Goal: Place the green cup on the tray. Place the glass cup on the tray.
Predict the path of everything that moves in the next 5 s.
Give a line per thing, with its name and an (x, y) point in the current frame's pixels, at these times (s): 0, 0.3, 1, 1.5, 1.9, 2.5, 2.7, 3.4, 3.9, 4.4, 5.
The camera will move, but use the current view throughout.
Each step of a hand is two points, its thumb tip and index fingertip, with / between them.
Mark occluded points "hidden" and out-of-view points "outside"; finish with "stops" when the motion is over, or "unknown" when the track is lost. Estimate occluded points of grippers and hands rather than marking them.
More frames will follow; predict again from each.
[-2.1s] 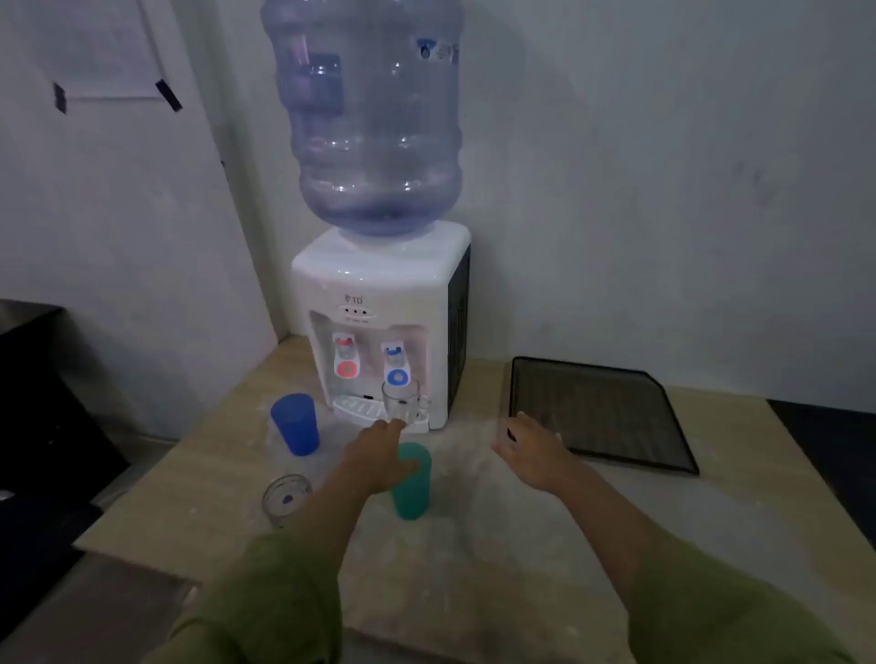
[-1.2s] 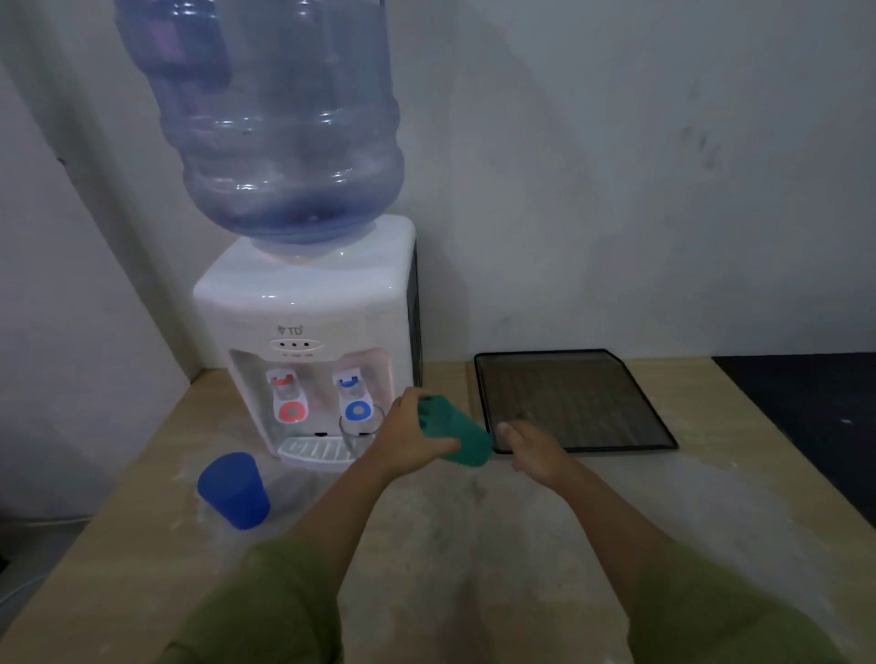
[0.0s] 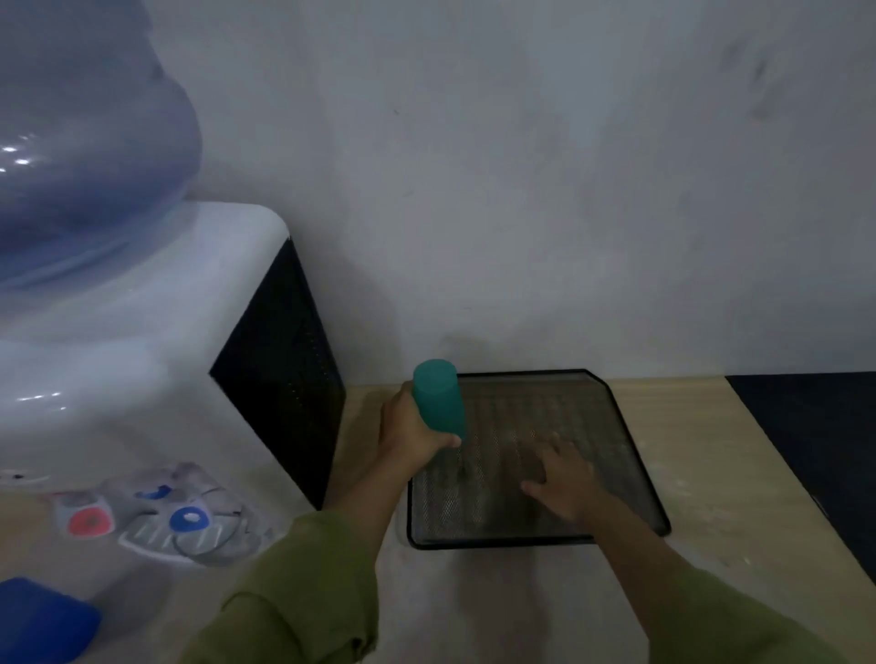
glass mug with handle: (211, 528) (211, 528) (211, 528) (211, 528) (211, 528) (223, 533) (222, 551) (362, 535) (475, 457) (526, 425) (519, 392)
left hand: (465, 446)/(428, 392) (469, 426)/(432, 385) (460, 429)/(426, 382) (369, 541)/(356, 512) (231, 642)/(216, 592) (228, 657)/(215, 594) (230, 659)/(211, 595) (376, 577)/(343, 505) (483, 493)/(454, 427) (459, 459)/(434, 411) (440, 483)/(413, 421)
right hand: (521, 480)/(532, 434) (519, 506)/(534, 446) (520, 502)/(537, 443) (408, 527)/(423, 481) (266, 568)/(277, 533) (268, 535)/(272, 538) (274, 548)/(270, 556) (411, 529)/(414, 518) (520, 455)/(487, 441) (525, 409)/(542, 389) (508, 411)/(517, 363)

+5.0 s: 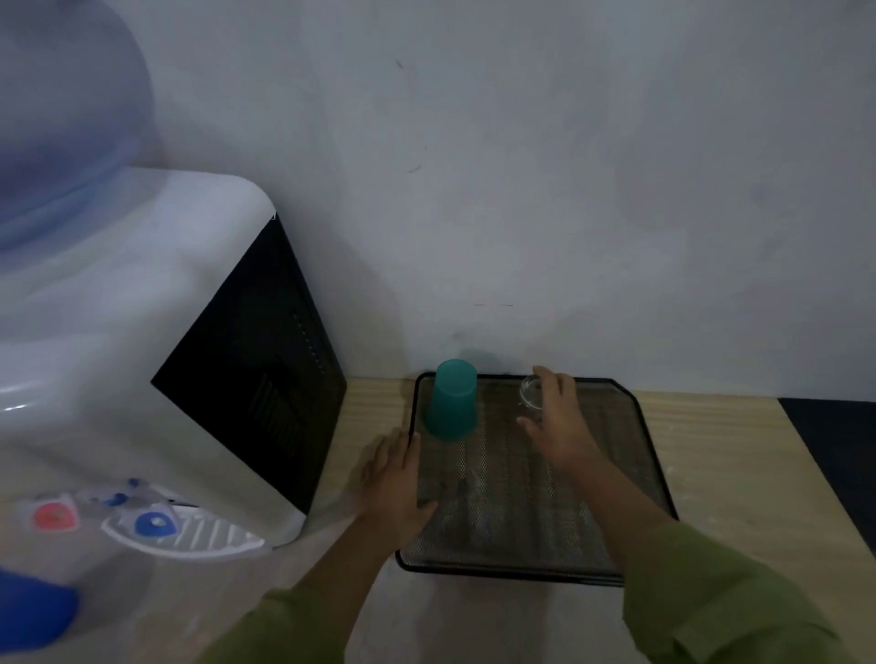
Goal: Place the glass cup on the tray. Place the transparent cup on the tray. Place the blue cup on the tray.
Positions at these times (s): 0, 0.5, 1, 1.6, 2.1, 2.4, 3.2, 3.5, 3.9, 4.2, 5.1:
transparent cup: outside outside outside outside outside (375, 628) (551, 470) (541, 467) (543, 475) stops
blue plastic cup: (36, 611) (36, 611) (36, 611) (36, 611) (36, 611) (36, 611) (36, 611) (36, 611) (36, 611) (36, 611) (166, 612)
left hand: (437, 495)/(413, 424) (393, 532)/(376, 456) outside/(179, 621) outside outside/(219, 659) outside/(382, 586) (456, 556)/(426, 478) (457, 558)/(424, 478) (396, 571)/(389, 507) (221, 655)/(222, 615) outside/(100, 582)
right hand: (518, 422)/(534, 368) (466, 468)/(504, 404) outside/(351, 597) outside outside (403, 585)/(375, 615) (529, 490)/(567, 447) (521, 491)/(556, 440) (479, 491)/(516, 446) (351, 589)/(376, 536) outside/(325, 610)

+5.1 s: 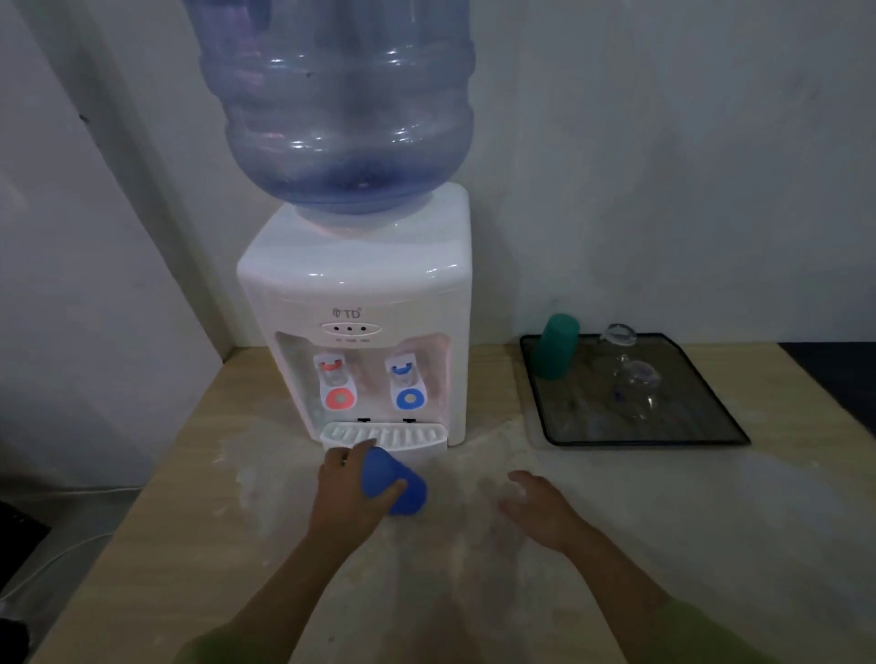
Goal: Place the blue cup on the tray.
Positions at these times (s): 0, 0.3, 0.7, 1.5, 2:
blue plastic cup: (393, 482) (514, 455) (578, 422) (566, 391) (572, 390)
left hand: (402, 484)/(372, 442) (524, 456)/(489, 428) (596, 455)/(573, 423) (597, 416)/(560, 380) (604, 411)/(553, 357)
right hand: (494, 497)/(508, 472) (542, 428)/(533, 443) (589, 391)/(590, 382) (665, 434)/(671, 433) (672, 401)/(684, 398)

